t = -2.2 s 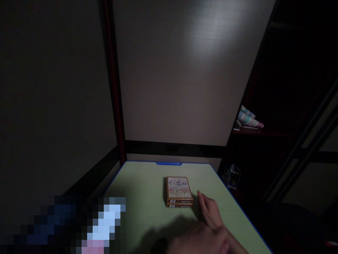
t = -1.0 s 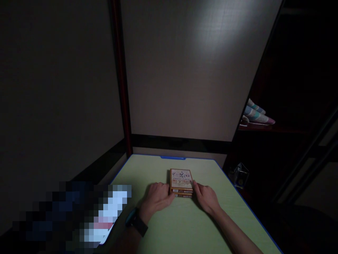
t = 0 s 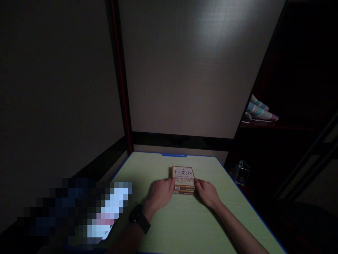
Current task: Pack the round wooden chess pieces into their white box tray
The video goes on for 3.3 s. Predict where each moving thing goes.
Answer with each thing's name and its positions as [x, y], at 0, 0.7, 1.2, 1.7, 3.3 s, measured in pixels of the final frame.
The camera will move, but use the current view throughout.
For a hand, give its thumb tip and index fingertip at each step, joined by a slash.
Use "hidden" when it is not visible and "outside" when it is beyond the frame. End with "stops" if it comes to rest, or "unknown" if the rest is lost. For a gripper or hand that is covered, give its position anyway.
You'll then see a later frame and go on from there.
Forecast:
orange printed chess box lid: [184, 193] [185, 193] [183, 182] [176, 178] [194, 169]
orange printed chess box lid: [183, 178] [184, 177] [202, 173] [204, 178] [210, 183]
left hand: [174, 180]/[172, 187] [173, 179]/[172, 183] [179, 187]/[179, 176] [172, 183]/[171, 174] [159, 168]/[162, 168]
right hand: [195, 179]/[195, 189] [190, 178]/[193, 191] [209, 175]/[206, 178] [210, 177]/[219, 190] [198, 188]/[186, 161]

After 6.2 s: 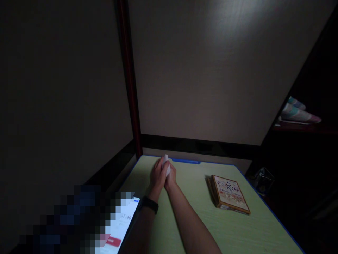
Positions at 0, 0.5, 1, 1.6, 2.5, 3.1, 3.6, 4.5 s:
white box tray: [166, 165] [165, 166] [165, 167] [158, 163] [146, 161] [147, 160] [191, 177] [194, 177]
bunch of round wooden chess pieces: hidden hidden hidden [163, 186] [162, 168] [160, 174] stops
right hand: [166, 162]/[163, 162] [162, 165]/[160, 163] [162, 167]/[159, 168] [162, 169]/[157, 171] [153, 178]/[151, 174] [159, 170]/[155, 171] [202, 179]/[203, 169] [221, 190]/[221, 177]

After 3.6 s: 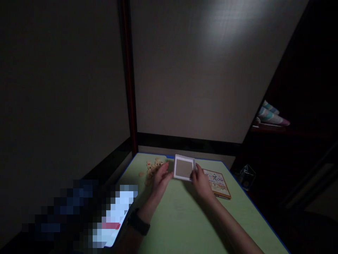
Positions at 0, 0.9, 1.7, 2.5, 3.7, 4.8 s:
orange printed chess box lid: [217, 183] [215, 181] [203, 164] [200, 162] stops
orange printed chess box lid: hidden [212, 184] [212, 184] [210, 185] [214, 183] [200, 189]
left hand: [173, 173]/[170, 163] [184, 182]/[184, 177] [184, 182]/[186, 179] [186, 183]/[187, 176] [188, 177]/[185, 169] [189, 182]/[189, 179]
right hand: [193, 172]/[194, 164] [209, 181]/[210, 171] [199, 164]/[199, 159] [202, 168]/[204, 167] [199, 185]/[201, 175] [191, 187]/[192, 180]

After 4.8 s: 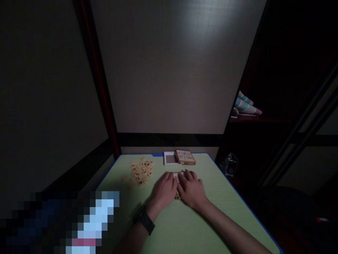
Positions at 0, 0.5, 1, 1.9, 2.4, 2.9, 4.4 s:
orange printed chess box lid: [183, 183] [183, 183] [180, 183] [192, 170] [210, 174] stops
left hand: [175, 178]/[175, 175] [175, 179]/[176, 175] [168, 173]/[172, 173] [171, 173]/[174, 173] [156, 168]/[154, 160] [154, 171]/[155, 162] [160, 169]/[161, 164]
right hand: [177, 183]/[178, 176] [178, 182]/[179, 176] [173, 191]/[174, 178] [187, 169]/[186, 161] [197, 175]/[199, 165] [179, 180]/[178, 174] [179, 180]/[177, 175]

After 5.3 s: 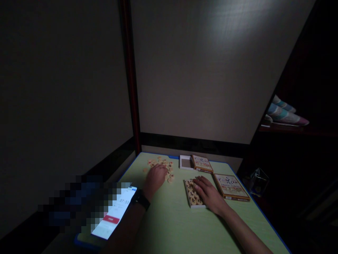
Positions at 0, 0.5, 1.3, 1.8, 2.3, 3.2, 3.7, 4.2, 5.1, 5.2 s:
white box tray: [196, 194] [194, 194] [189, 194] [186, 189] [178, 174] [152, 166] [159, 163] [160, 163] [158, 161] [157, 161]
bunch of round wooden chess pieces: [195, 193] [192, 192] [187, 192] [184, 187] [176, 173] hidden hidden hidden hidden [164, 170]
left hand: [166, 172]/[168, 174] [161, 173]/[157, 167] [175, 177]/[176, 171] [175, 175]/[179, 173] [168, 166]/[176, 165] unknown
right hand: [194, 185]/[191, 181] [191, 189]/[188, 182] [181, 210]/[182, 181] [179, 203]/[180, 179] [170, 185]/[172, 165] [152, 155]/[147, 153] [161, 156]/[157, 155] [158, 160]/[156, 157] unknown

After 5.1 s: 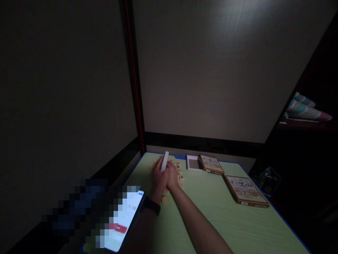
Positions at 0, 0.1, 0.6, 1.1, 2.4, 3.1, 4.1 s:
white box tray: [164, 162] [164, 162] [160, 161] [163, 162] [163, 158] [212, 194] [213, 189]
bunch of round wooden chess pieces: hidden [172, 173] [173, 172] [173, 172] [168, 180] stops
left hand: [167, 168]/[163, 158] [166, 168]/[163, 159] [162, 166]/[160, 159] [163, 167]/[164, 159] [161, 160]/[161, 154] [167, 207]/[168, 201] [165, 182]/[168, 177]

